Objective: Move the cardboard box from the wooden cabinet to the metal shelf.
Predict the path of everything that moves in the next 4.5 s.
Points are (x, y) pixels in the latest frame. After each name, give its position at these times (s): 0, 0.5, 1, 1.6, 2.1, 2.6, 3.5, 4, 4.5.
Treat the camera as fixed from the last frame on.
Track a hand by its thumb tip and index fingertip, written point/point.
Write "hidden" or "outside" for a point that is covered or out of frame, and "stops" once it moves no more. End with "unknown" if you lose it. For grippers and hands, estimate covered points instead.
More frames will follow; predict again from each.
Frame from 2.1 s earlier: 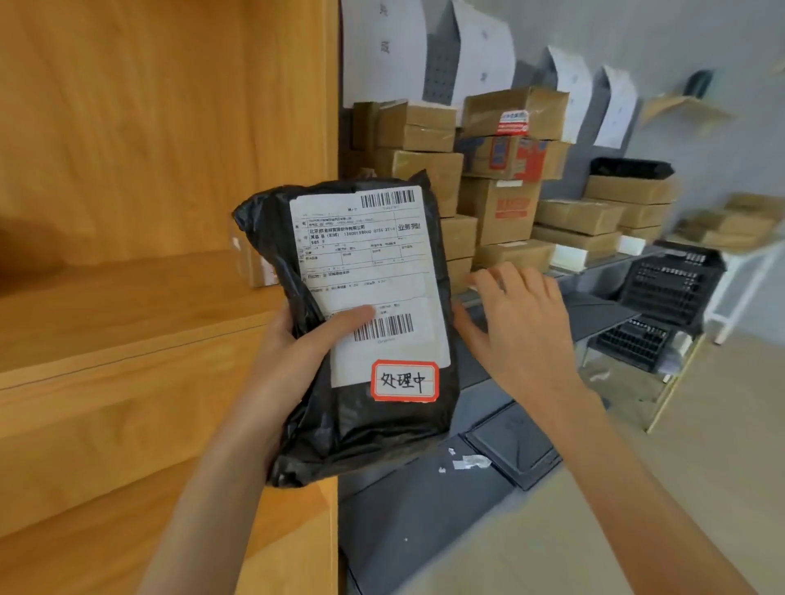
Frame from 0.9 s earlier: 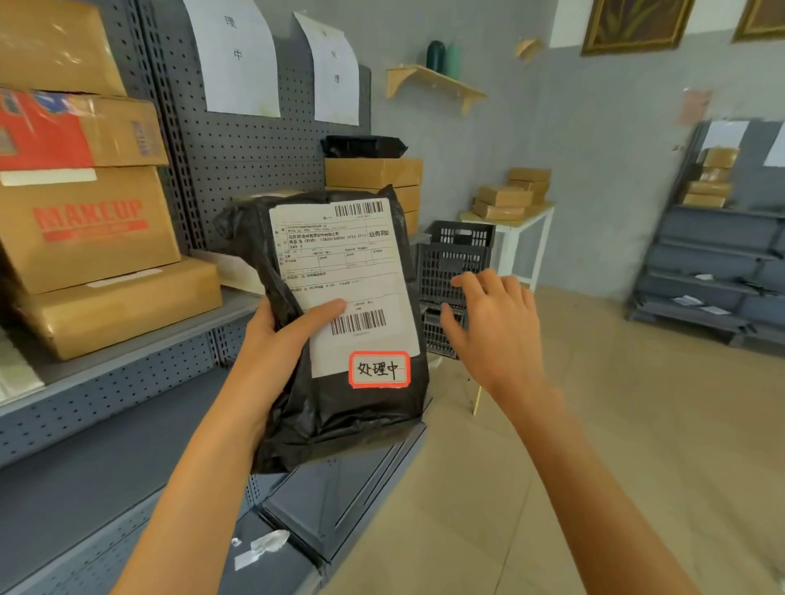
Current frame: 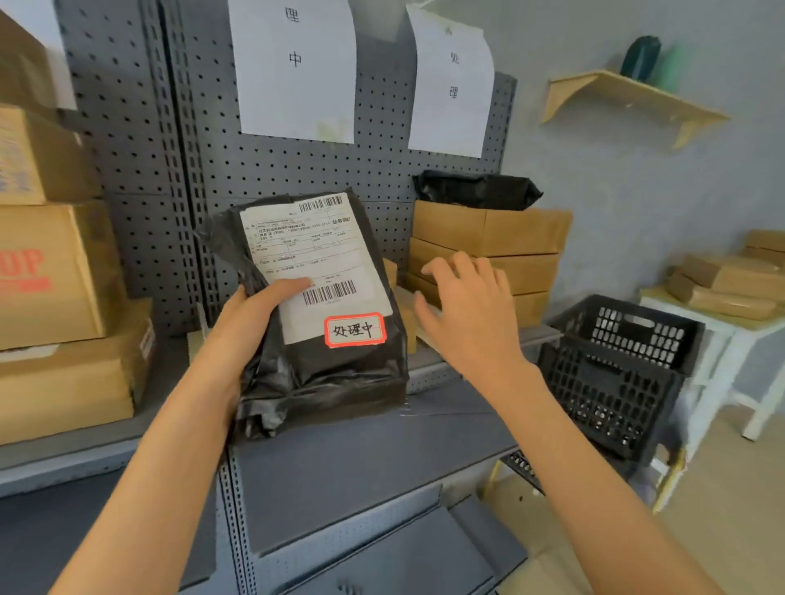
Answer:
black plastic package labeled 处理中: (314, 307) (310, 253) (302, 254) (303, 252) (317, 238) (317, 238) hidden hidden hidden
left hand: (305, 281)/(299, 262) (301, 221)/(311, 222) (288, 218)/(293, 223) (272, 208)/(262, 219) (288, 258)/(275, 241) (183, 423)/(162, 409) unknown
right hand: (424, 295)/(432, 279) (385, 221)/(392, 211) (358, 212)/(364, 204) (364, 210)/(368, 203) (377, 256)/(377, 252) (306, 371)/(312, 358) unknown

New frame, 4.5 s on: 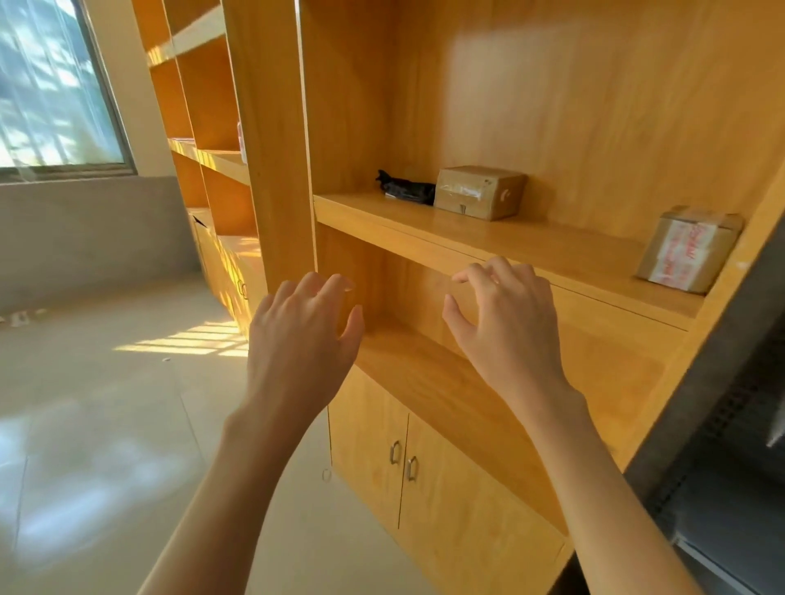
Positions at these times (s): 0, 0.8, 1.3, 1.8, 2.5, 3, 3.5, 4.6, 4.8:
small cardboard box labeled 处理中: (480, 193) (480, 193) (480, 193) (480, 193) (481, 194) (480, 193) (467, 177) (453, 187) (437, 162)
left hand: (362, 307)/(347, 288) (318, 212)/(318, 205) (377, 188)/(375, 180) (410, 166)/(411, 165) (424, 170)/(425, 165) (421, 171)/(421, 166) (419, 165)/(421, 162) (404, 153)/(407, 150) (401, 125)/(415, 138)
right hand: (448, 295)/(460, 284) (384, 230)/(394, 225) (425, 199)/(435, 192) (443, 175)/(475, 148) (450, 190)/(480, 163) (449, 192)/(480, 161) (437, 198)/(461, 146) (435, 187)/(466, 146) (436, 187)/(454, 126)

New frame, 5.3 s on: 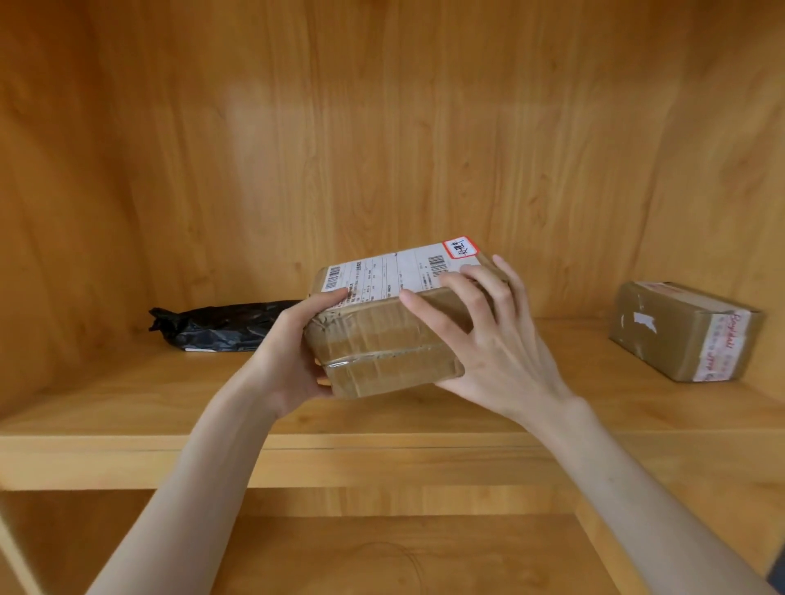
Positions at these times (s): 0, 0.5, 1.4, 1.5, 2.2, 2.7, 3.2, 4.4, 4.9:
small cardboard box labeled 处理中: (399, 319) (385, 310) (391, 286) (406, 292) outside hidden hidden hidden outside
left hand: (355, 298)/(368, 304) (325, 287)/(344, 264) (374, 332)/(361, 299) (381, 337)/(371, 300) outside unknown
right hand: (414, 361)/(409, 282) (433, 315)/(435, 260) (490, 300)/(472, 303) (508, 322)/(509, 311) outside unknown

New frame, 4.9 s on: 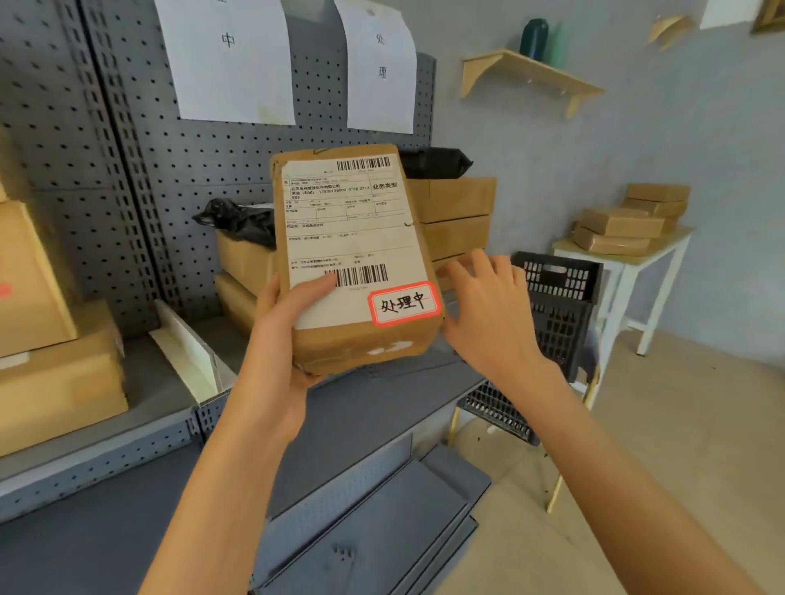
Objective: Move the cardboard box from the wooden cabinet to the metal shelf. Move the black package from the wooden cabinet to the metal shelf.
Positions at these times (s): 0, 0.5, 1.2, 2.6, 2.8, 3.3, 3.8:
small cardboard box labeled 处理中: (356, 259) (359, 185) (281, 134) (275, 182) (275, 182) (275, 182) hidden
left hand: (332, 279)/(321, 251) (346, 192)/(334, 184) (270, 124)/(263, 129) (276, 173)/(248, 149) (292, 209)/(271, 200) (291, 357)/(262, 361) outside
right hand: (441, 309)/(456, 288) (405, 220)/(418, 218) (319, 166)/(320, 156) (319, 176)/(318, 171) (330, 197)/(327, 192) (325, 313)/(323, 303) (129, 509)/(117, 480)

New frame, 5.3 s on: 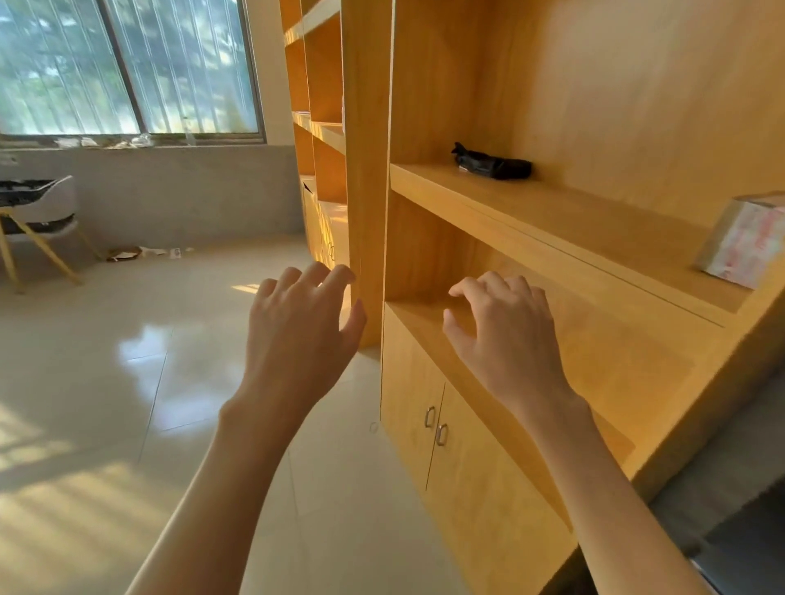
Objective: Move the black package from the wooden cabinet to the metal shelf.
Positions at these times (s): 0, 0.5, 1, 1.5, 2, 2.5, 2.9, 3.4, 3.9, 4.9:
black plastic package labeled 待处理: (493, 164) (493, 164) (493, 164) (493, 164) (496, 168) (512, 172) (511, 164) (492, 119) (465, 149) (560, 237)
left hand: (358, 302)/(345, 286) (341, 193)/(337, 183) (389, 168)/(388, 162) (416, 147)/(417, 142) (431, 142)/(436, 140) (439, 146)/(441, 141) (437, 144)/(439, 139) (441, 131)/(447, 124) (442, 138)/(453, 132) (511, 200)/(539, 188)
right hand: (446, 311)/(457, 297) (399, 215)/(409, 209) (430, 173)/(439, 168) (443, 157)/(456, 141) (464, 169)/(488, 145) (489, 175)/(495, 155) (493, 158)/(495, 151) (468, 116)/(473, 106) (446, 127)/(452, 125) (595, 288)/(635, 292)

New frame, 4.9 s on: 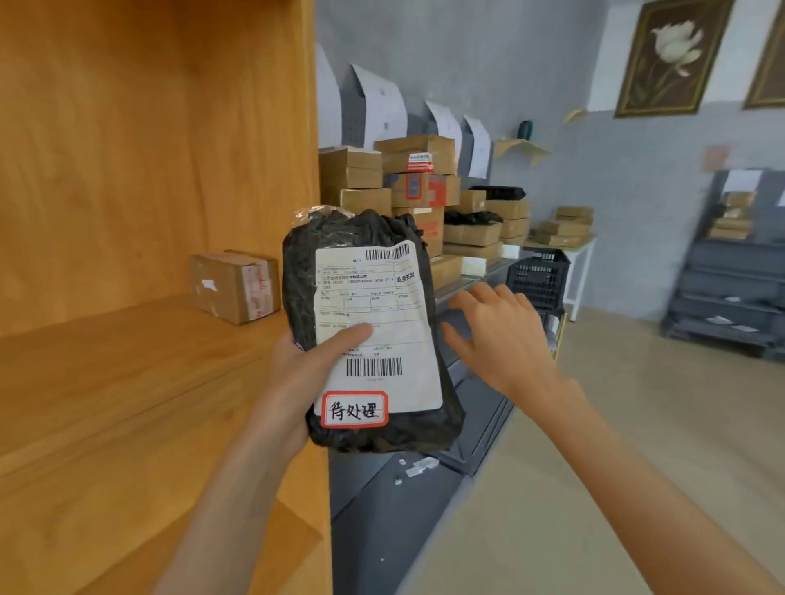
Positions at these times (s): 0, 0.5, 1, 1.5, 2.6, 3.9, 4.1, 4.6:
black plastic package labeled 待处理: (370, 331) (520, 293) (555, 253) (589, 243) (556, 205) (517, 182) stops
left hand: (370, 329)/(358, 307) (525, 289)/(519, 275) (558, 249)/(554, 241) (592, 240)/(587, 233) (554, 203)/(550, 199) (507, 179)/(504, 181) (506, 179)/(503, 181) (514, 177)/(504, 179)
right hand: (449, 323)/(461, 307) (562, 300)/(567, 290) (587, 262)/(593, 258) (609, 244)/(611, 240) (563, 211)/(563, 209) (518, 184)/(513, 180) (517, 184)/(514, 180) (531, 185)/(527, 182)

